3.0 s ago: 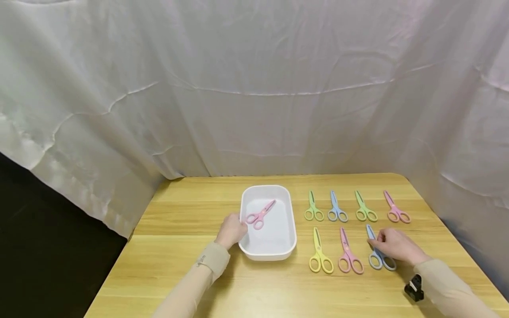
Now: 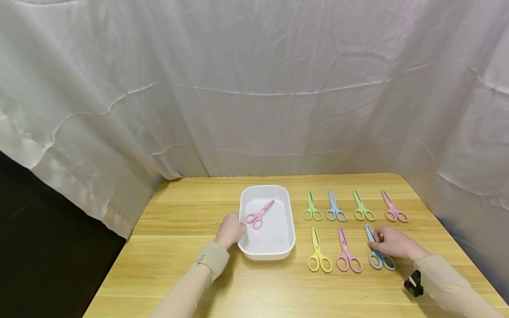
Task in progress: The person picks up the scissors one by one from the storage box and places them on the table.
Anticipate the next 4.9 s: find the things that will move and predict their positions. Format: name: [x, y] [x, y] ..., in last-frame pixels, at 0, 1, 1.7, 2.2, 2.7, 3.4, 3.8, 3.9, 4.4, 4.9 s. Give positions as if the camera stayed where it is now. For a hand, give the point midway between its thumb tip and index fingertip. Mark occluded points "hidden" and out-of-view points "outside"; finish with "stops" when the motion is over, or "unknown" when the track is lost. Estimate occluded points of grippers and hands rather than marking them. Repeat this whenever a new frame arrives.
right hand: [374, 244] [373, 245] [350, 224] [308, 210] [274, 198] [256, 196] [255, 204] [254, 205] [253, 215] [253, 220]

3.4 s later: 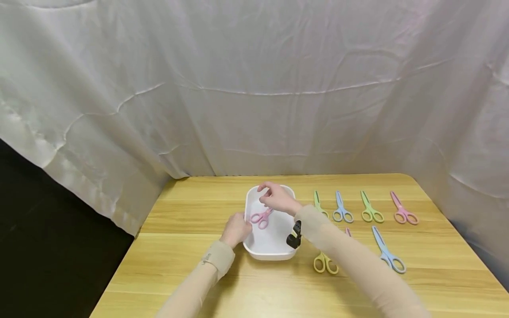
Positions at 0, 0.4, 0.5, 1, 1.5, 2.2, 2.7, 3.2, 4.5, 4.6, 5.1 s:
pink scissors: [265, 216] [265, 216] [265, 216] [263, 217] [263, 216] [265, 221] [266, 224] [265, 224] [266, 226] [266, 226] [267, 222]
right hand: [261, 196] [260, 204] [260, 205] [259, 215] [259, 220] [260, 227] [261, 230] [259, 224] [262, 226] [263, 225] [265, 220]

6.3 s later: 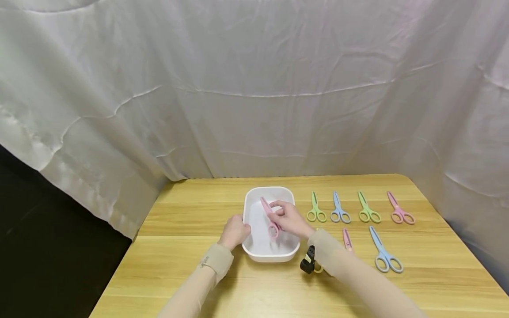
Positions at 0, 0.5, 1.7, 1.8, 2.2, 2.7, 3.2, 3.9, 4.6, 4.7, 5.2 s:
pink scissors: [271, 217] [274, 214] [305, 214] [307, 214] [320, 217] [339, 221] [370, 221] [400, 230] [416, 249] stops
left hand: [250, 225] [250, 225] [243, 220] [244, 220] [242, 212] [261, 206] [310, 217] [346, 256] [357, 273] stops
right hand: [269, 211] [274, 208] [303, 209] [305, 209] [319, 212] [336, 214] [368, 214] [400, 226] [414, 244] stops

